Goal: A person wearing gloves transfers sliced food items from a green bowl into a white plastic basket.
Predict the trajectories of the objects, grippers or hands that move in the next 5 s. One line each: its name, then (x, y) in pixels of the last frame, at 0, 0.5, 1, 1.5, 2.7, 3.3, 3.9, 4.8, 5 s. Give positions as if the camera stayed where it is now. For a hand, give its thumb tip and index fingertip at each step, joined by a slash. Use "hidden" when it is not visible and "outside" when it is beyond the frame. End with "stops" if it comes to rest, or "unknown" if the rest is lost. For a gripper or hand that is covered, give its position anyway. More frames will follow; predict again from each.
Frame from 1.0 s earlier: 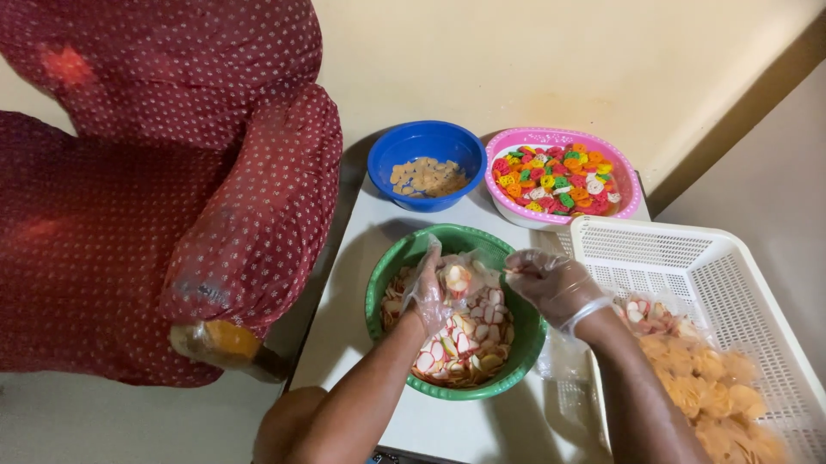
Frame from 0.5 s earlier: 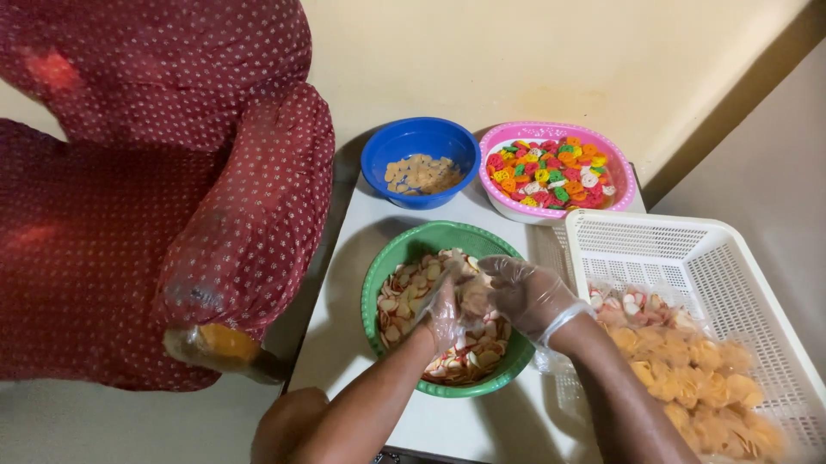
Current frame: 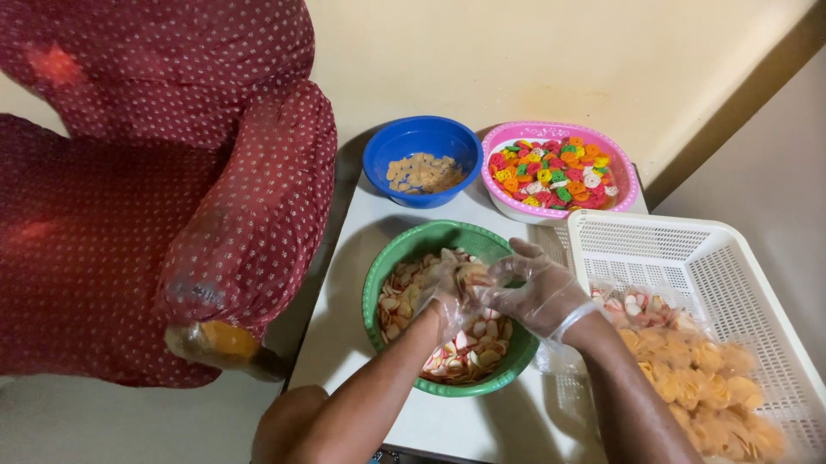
clear plastic bag of red-and-white slices: (472, 280) (473, 281) (460, 268) (494, 274) (760, 301) (733, 319) (719, 322) stops
left hand: (460, 263)/(467, 274) (462, 256)/(486, 269) (458, 242)/(469, 258) (493, 250)/(508, 263) (738, 283)/(728, 296) (727, 300)/(718, 307) (731, 254)/(731, 266) (505, 274)/(496, 268) (489, 290)/(495, 291)
right hand: (490, 298)/(490, 293) (493, 284)/(486, 282) (512, 243)/(516, 234) (478, 304)/(495, 257) (727, 305)/(751, 298) (703, 327)/(708, 320) (755, 325)/(775, 282) (583, 299)/(573, 280) (566, 316)/(564, 314)

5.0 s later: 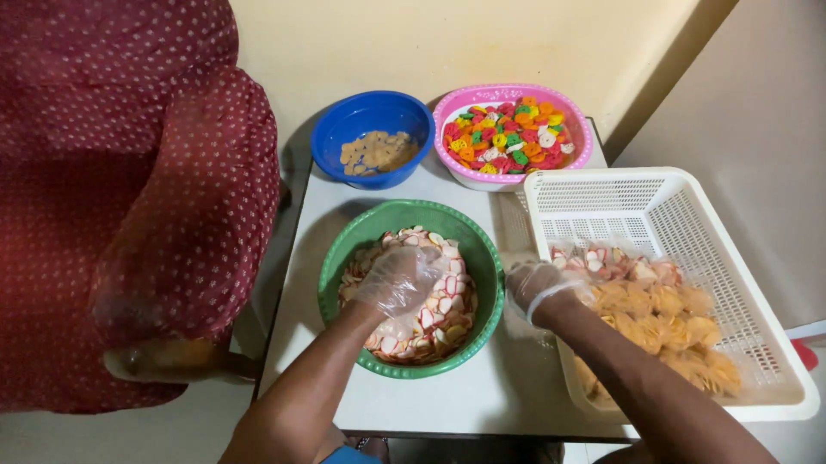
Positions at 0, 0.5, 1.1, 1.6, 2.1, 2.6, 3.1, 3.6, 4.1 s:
small clear plastic bag: hidden hidden (514, 299) (466, 300) (443, 291) (452, 264) (450, 266) (453, 262) (439, 270)
left hand: (426, 274)/(435, 273) (453, 283)/(445, 280) (441, 284)/(442, 270) (439, 258)/(447, 264) (442, 271)/(438, 272) (463, 275)/(452, 262) (442, 264)/(444, 267) (457, 286)/(453, 295) (434, 263)/(414, 264)
right hand: (515, 286)/(513, 284) (504, 311)/(506, 311) (529, 282)/(528, 286) (473, 272)/(466, 258) (472, 261)/(464, 280) (456, 264)/(465, 268) (450, 275)/(470, 283) (465, 260)/(472, 266) (452, 274)/(460, 252)

